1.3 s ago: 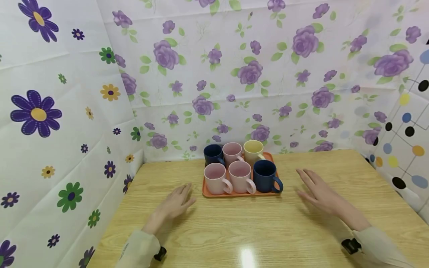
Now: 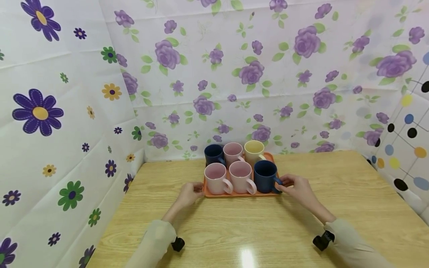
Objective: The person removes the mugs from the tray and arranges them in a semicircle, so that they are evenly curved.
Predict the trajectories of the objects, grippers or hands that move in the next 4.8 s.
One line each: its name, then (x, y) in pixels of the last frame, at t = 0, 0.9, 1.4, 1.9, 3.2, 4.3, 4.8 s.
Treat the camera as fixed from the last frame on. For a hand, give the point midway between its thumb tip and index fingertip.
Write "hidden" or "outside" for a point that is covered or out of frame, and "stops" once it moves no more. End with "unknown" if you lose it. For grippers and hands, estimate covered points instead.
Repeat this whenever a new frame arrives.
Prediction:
dark blue mug: (265, 176) (267, 177) (269, 174) (268, 174) (228, 212) (196, 255) (188, 258)
right hand: (272, 183) (275, 182) (279, 180) (280, 180) (245, 210) (216, 249) (208, 255)

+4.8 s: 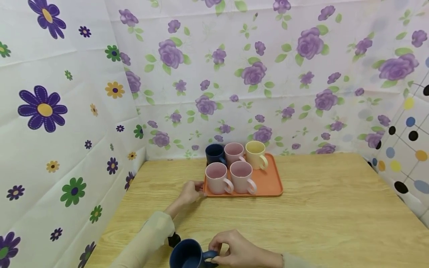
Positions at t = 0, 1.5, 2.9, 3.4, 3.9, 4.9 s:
right hand: (208, 253) (240, 193) (248, 185) (251, 183) (253, 184) (249, 192)

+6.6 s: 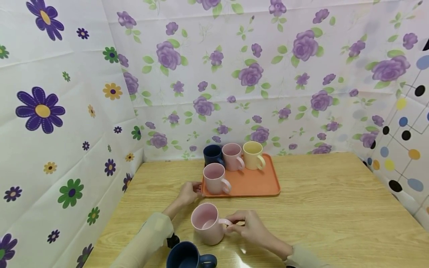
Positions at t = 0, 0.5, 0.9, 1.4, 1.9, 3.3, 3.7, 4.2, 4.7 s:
pink mug: (214, 179) (214, 179) (214, 179) (214, 179) (214, 179) (215, 178) (216, 177) (222, 180) (227, 192)
right hand: (221, 223) (218, 231) (220, 234) (222, 206) (226, 188) (222, 187) (224, 186) (230, 190) (237, 200)

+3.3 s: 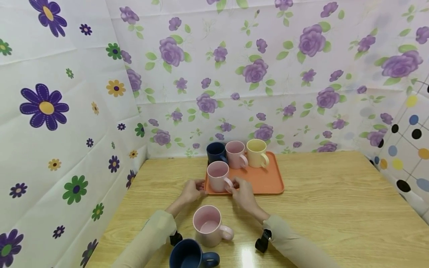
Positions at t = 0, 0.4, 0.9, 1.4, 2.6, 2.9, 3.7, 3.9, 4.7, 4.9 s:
pink mug: (219, 176) (220, 175) (225, 179) (230, 190) (238, 207) stops
right hand: (225, 185) (227, 185) (234, 188) (240, 199) (250, 219) (251, 220) (258, 203) (259, 196) (262, 175) (262, 170)

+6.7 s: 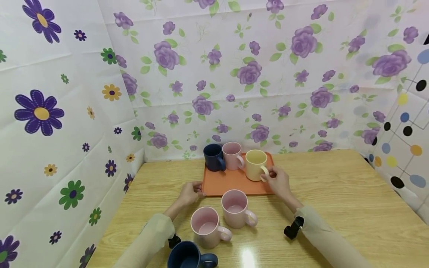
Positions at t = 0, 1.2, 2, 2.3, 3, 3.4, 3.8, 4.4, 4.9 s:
yellow mug: (256, 165) (260, 181) (264, 194) (265, 199) (268, 203) stops
right hand: (260, 173) (267, 190) (274, 202) (275, 206) (278, 212) (280, 220) (280, 214) (264, 180) (248, 163)

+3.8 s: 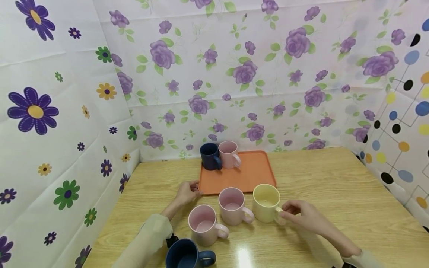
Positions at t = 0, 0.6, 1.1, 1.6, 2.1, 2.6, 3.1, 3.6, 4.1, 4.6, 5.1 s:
pink mug: (228, 155) (228, 155) (228, 155) (228, 155) (228, 155) (228, 155) (231, 157) (235, 159) (233, 155) (241, 153) (254, 161)
right hand: (276, 210) (261, 178) (244, 161) (239, 158) (237, 159) (235, 160) (237, 166) (241, 163) (242, 159) (251, 156) (267, 164)

